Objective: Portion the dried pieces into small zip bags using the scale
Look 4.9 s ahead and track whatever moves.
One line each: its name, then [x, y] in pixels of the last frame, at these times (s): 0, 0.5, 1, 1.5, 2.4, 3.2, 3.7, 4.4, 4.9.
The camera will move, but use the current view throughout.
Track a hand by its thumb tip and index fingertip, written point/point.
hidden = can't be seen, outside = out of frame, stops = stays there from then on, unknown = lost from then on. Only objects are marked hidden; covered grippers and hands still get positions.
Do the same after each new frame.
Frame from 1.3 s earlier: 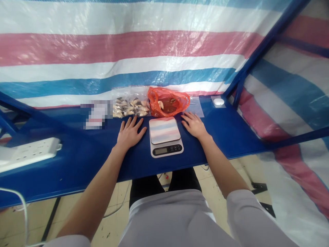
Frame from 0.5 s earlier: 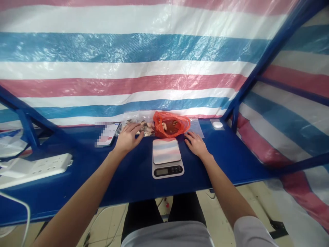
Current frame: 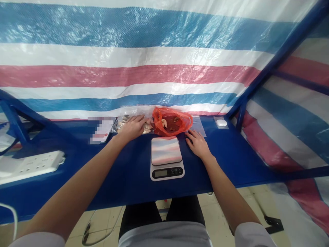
small clear zip bag for dried pieces: [139, 115] [140, 115] [140, 116] [141, 114] [146, 116] [161, 130] [162, 136] [157, 134] [159, 134]
left hand: [142, 126]/[148, 119] [143, 122]/[147, 119] [142, 125]/[148, 121] [142, 120]/[145, 118] [144, 119]/[141, 116] [154, 132]/[152, 129] [154, 135]/[153, 132] [160, 123]/[159, 130] [163, 128]/[161, 131]
right hand: [187, 138]/[184, 133] [187, 138]/[185, 133] [187, 138]/[184, 133] [188, 138]/[185, 133] [184, 129]/[180, 124] [171, 124]/[171, 120] [166, 126]/[166, 123] [164, 121]/[160, 123] [164, 125]/[161, 125]

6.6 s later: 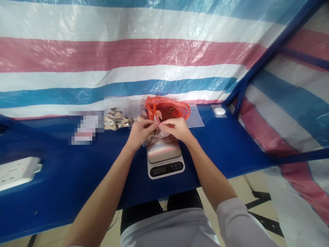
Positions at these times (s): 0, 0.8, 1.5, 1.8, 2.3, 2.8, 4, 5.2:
small clear zip bag for dried pieces: [157, 131] [157, 130] [156, 129] [154, 125] [152, 123] [154, 122] [160, 103] [158, 104]
left hand: [160, 124]/[158, 127] [157, 126]/[153, 129] [157, 120]/[156, 124] [148, 122]/[145, 125] [161, 132]/[152, 104] [159, 130]/[158, 115] [156, 107]/[153, 108] [154, 97]/[149, 94]
right hand: [160, 126]/[158, 127] [164, 121]/[163, 122] [159, 122]/[157, 121] [160, 118]/[160, 119] [155, 117]/[156, 117] [158, 109]/[157, 110] [171, 98]/[169, 102] [168, 107]/[167, 108]

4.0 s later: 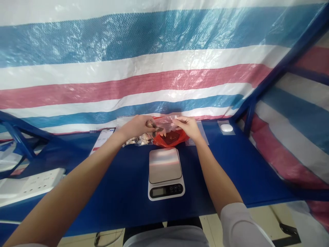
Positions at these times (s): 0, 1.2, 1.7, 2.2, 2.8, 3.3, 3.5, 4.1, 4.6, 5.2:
small clear zip bag for dried pieces: [162, 125] [162, 123] [160, 124] [160, 124] [161, 118] [163, 120] [162, 119] [159, 120] [163, 121] [164, 117]
left hand: [158, 129]/[156, 128] [158, 118]/[154, 115] [155, 112]/[153, 117] [156, 114]/[154, 116] [154, 111]/[153, 115] [156, 112]/[156, 115] [157, 112]/[156, 116] [152, 110]/[153, 114] [157, 112]/[157, 116] [157, 109]/[157, 113]
right hand: [172, 120]/[172, 123] [172, 126]/[171, 126] [171, 127]/[171, 128] [171, 127]/[170, 129] [173, 123]/[172, 124] [173, 126]/[173, 127] [172, 125]/[172, 125] [169, 128]/[168, 129] [172, 126]/[172, 127] [173, 125]/[173, 126]

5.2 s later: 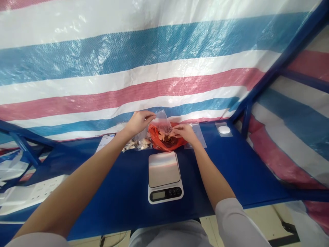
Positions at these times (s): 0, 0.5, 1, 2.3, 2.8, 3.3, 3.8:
small clear zip bag for dried pieces: [162, 123] [161, 123] [161, 124] [162, 128] [182, 136] [201, 135] [198, 136]
left hand: [155, 116]/[156, 119] [153, 118]/[153, 121] [150, 120]/[150, 125] [152, 123]/[153, 125] [173, 136]/[172, 136] [194, 151]/[198, 147] [199, 155]/[200, 149]
right hand: [172, 130]/[172, 130] [172, 129]/[174, 129] [168, 133]/[168, 133] [175, 129]/[176, 127] [193, 133]/[194, 128] [202, 129]/[202, 125] [195, 127]/[192, 125]

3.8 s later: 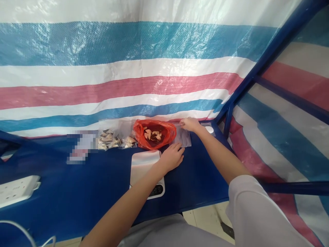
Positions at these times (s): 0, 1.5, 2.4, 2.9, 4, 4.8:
left hand: [182, 155]/[185, 149] [186, 154]/[183, 144] [141, 156]/[143, 147] [130, 162]/[130, 151] [120, 153]/[123, 146] [116, 144]/[114, 129]
right hand: [181, 127]/[179, 125] [180, 135]/[177, 131] [172, 155]/[171, 148] [169, 155]/[169, 147] stops

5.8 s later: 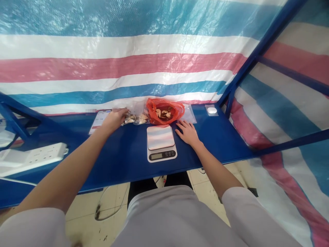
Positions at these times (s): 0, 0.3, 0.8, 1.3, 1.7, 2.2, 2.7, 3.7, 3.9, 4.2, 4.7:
small clear zip bag for dried pieces: [121, 110] [120, 111] [118, 111] [117, 108] [130, 116] [147, 124] [149, 124] [148, 128] stops
left hand: [124, 117]/[130, 111] [123, 116]/[129, 111] [124, 116]/[130, 112] [120, 114]/[126, 108] [135, 119]/[134, 113] [147, 129]/[145, 122] [145, 127]/[142, 121] [152, 115]/[150, 122] [151, 116]/[150, 121] [153, 119]/[152, 122] [153, 121]/[152, 122]
right hand: [176, 129]/[176, 124] [176, 130]/[176, 124] [177, 130]/[176, 124] [178, 129]/[177, 124] [175, 125]/[173, 120] [160, 118]/[158, 112] [159, 117]/[159, 115] [152, 123]/[150, 122] [152, 121]/[151, 120] [152, 122]/[152, 122] [154, 120]/[154, 123]

